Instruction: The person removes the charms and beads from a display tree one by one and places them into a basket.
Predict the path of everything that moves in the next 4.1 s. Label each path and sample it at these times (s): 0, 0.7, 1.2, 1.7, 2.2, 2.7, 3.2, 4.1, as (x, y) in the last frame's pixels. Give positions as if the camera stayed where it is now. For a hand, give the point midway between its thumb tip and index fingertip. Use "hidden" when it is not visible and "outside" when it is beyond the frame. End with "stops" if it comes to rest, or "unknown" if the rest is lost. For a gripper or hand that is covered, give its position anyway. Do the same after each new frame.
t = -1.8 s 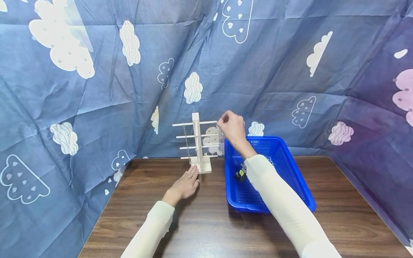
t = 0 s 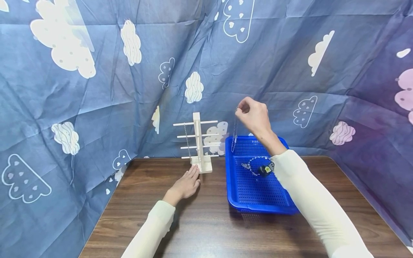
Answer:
thin silver chain with light pendant: (235, 133) (243, 139) (245, 151) (244, 168) (243, 175) (244, 177) stops
right hand: (246, 109) (253, 116) (255, 128) (253, 148) (252, 162) (253, 167) (253, 167) (231, 159)

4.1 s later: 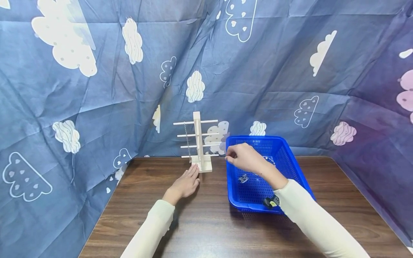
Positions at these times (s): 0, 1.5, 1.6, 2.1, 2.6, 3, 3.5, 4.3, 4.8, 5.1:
left hand: (205, 173) (205, 173) (205, 173) (203, 173) (202, 173) (199, 170) (192, 160) (183, 134) (184, 127) (188, 127)
right hand: (232, 158) (210, 170) stops

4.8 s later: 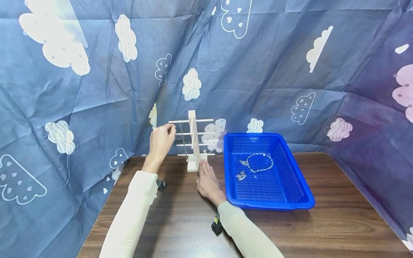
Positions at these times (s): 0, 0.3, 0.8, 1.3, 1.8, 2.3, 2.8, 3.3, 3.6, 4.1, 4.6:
darker silver chain necklace: (184, 141) (184, 141) (184, 143) (183, 143) (178, 142) (170, 143) stops
left hand: (181, 126) (184, 126) (187, 126) (185, 125) (179, 123) (171, 122) (168, 124) (168, 125) (168, 126) stops

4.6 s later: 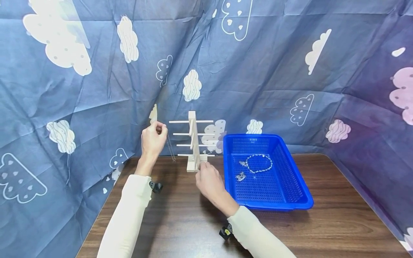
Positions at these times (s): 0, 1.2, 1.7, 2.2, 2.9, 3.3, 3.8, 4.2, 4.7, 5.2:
darker silver chain necklace: (170, 145) (181, 151) (192, 149) (202, 149) (214, 148) (227, 149) (242, 152) (247, 161) (252, 166) (251, 173)
left hand: (171, 127) (183, 125) (194, 125) (206, 124) (221, 123) (235, 122) (252, 125) (261, 135) (262, 146) (262, 154)
right hand: (206, 170) (259, 161) (279, 165) (290, 175) (293, 180) stops

